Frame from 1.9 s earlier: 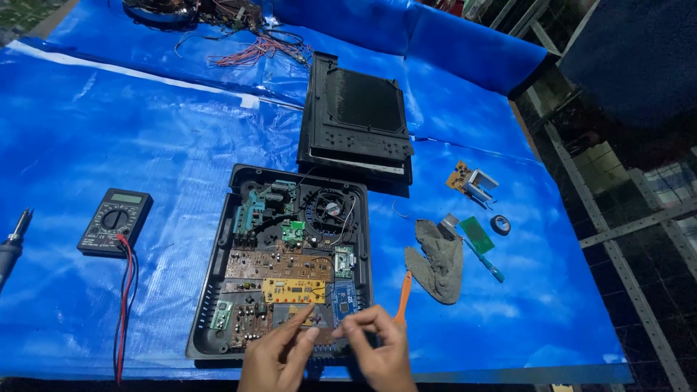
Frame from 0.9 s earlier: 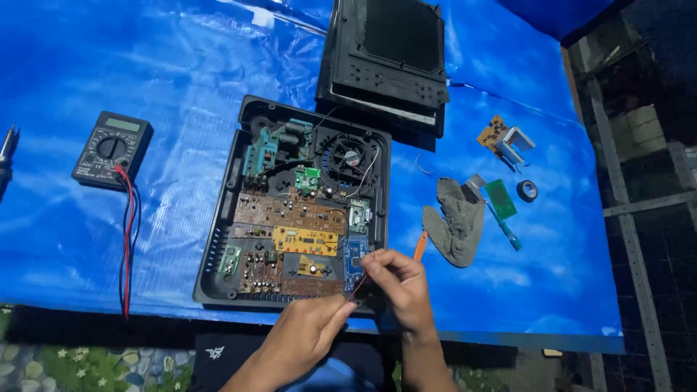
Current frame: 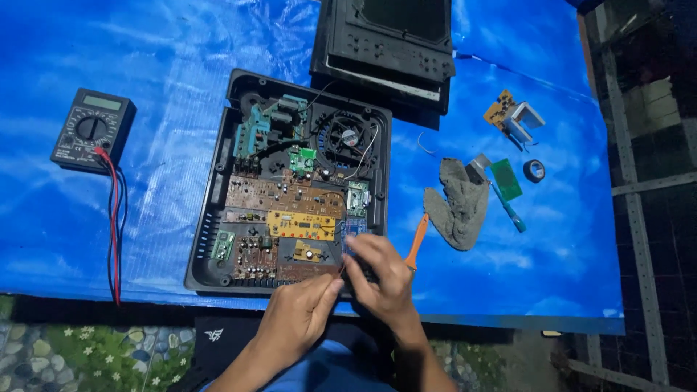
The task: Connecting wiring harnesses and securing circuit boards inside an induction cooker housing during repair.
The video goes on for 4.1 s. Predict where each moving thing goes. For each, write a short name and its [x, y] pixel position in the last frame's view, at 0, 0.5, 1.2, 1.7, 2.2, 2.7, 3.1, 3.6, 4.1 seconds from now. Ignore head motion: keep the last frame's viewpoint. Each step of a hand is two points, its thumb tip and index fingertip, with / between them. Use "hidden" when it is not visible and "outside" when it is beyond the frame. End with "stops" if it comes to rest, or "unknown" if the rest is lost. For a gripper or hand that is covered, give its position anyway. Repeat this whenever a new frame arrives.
thin red wire: [343, 268] [351, 269] [351, 259] [362, 264] [357, 267] [359, 235] [356, 205] [351, 183] [349, 188]
left hand: [337, 286]/[331, 297] [326, 284]/[320, 293] [323, 274]/[322, 250] [349, 285]/[353, 280] [342, 281]/[346, 257] [344, 259]/[336, 265] [345, 212]/[339, 220] [332, 190]/[333, 193] [332, 189]/[332, 198]
right hand: [345, 259]/[349, 238] [372, 261]/[371, 251] [374, 256]/[375, 246] [368, 254]/[379, 225] [366, 277]/[368, 265] [377, 223]/[372, 204] [367, 193]/[361, 187] [362, 181]/[360, 176] [360, 185]/[358, 179]

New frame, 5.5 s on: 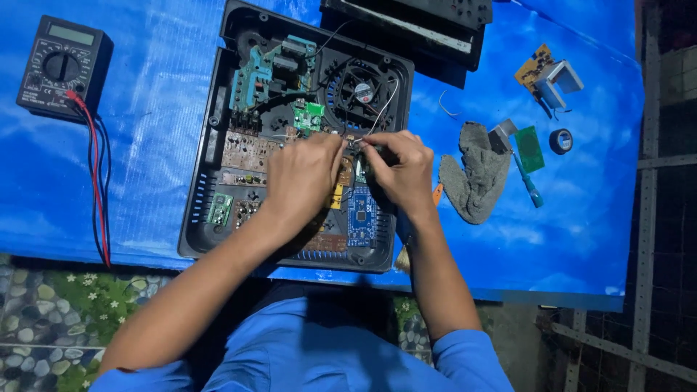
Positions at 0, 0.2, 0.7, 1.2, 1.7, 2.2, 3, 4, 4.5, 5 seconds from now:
thin red wire: [354, 142] [340, 144] [307, 196] [264, 170] [278, 193] [300, 186] [309, 188] [337, 239] [338, 233] [308, 201]
left hand: [339, 142]/[333, 157] [321, 151]/[311, 164] [303, 239]/[299, 241] [232, 217]/[237, 225] [246, 210]/[248, 219] [267, 197]/[270, 204] [267, 201]/[270, 207] [298, 263]/[301, 256] [300, 258]/[329, 270] [265, 237]/[285, 242]
right hand: [369, 145]/[365, 139] [361, 146]/[358, 140] [311, 179]/[304, 168] [296, 145]/[293, 143] [318, 194]/[311, 190] [332, 180]/[325, 174] [345, 177]/[342, 173] [376, 214]/[377, 203] [352, 223]/[353, 212] [349, 187]/[348, 188]

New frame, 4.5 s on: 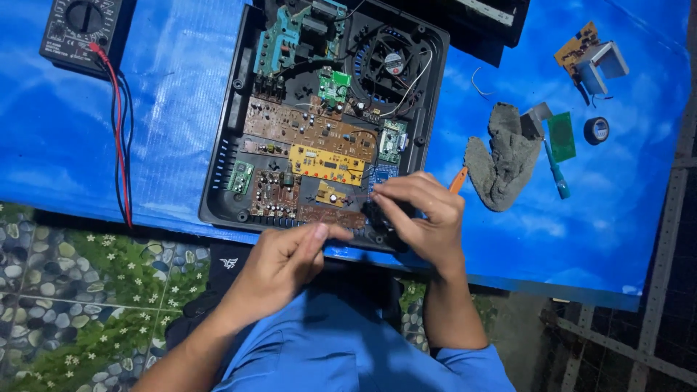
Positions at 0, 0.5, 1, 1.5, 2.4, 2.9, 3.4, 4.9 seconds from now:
thin red wire: [363, 209] [334, 174] [319, 156] [319, 138] [321, 134] [322, 133] [321, 133] [374, 143]
left hand: [323, 230]/[350, 246] [288, 207]/[307, 213] [289, 184]/[295, 176] [299, 154]/[300, 157] [295, 145]/[298, 156] [297, 142]/[297, 154] [297, 138]/[296, 156] [317, 169]/[324, 147]
right hand: [377, 200]/[379, 189] [378, 162]/[378, 163] [351, 145]/[349, 141] [340, 136]/[342, 132] [342, 136]/[346, 132] [343, 134]/[348, 133] [341, 136]/[350, 137] [420, 131]/[429, 132]

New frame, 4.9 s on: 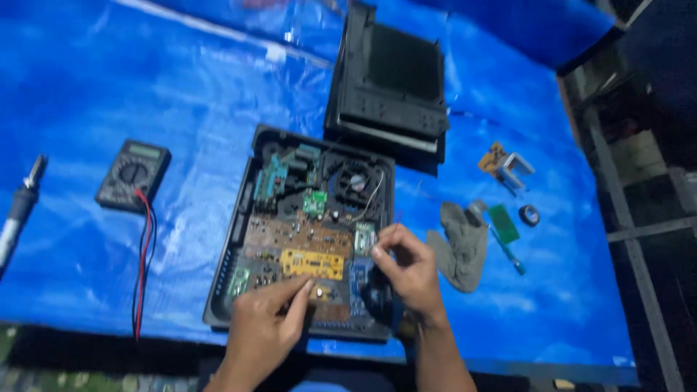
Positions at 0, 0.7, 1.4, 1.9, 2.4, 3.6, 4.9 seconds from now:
thin red wire: [343, 268] [338, 308] [339, 311] [340, 302] [338, 298] [335, 308] [343, 280]
left hand: [303, 292]/[308, 275] [331, 315]/[326, 304] [321, 322]/[332, 313] [310, 317]/[319, 317] [322, 323]/[321, 310] [319, 319]/[317, 315] [328, 304]/[327, 294]
right hand: [375, 255]/[381, 255] [341, 320]/[345, 312] [350, 317]/[350, 312] [350, 305]/[358, 321] [356, 305]/[357, 313] [353, 309]/[351, 315] [351, 273]/[349, 264]

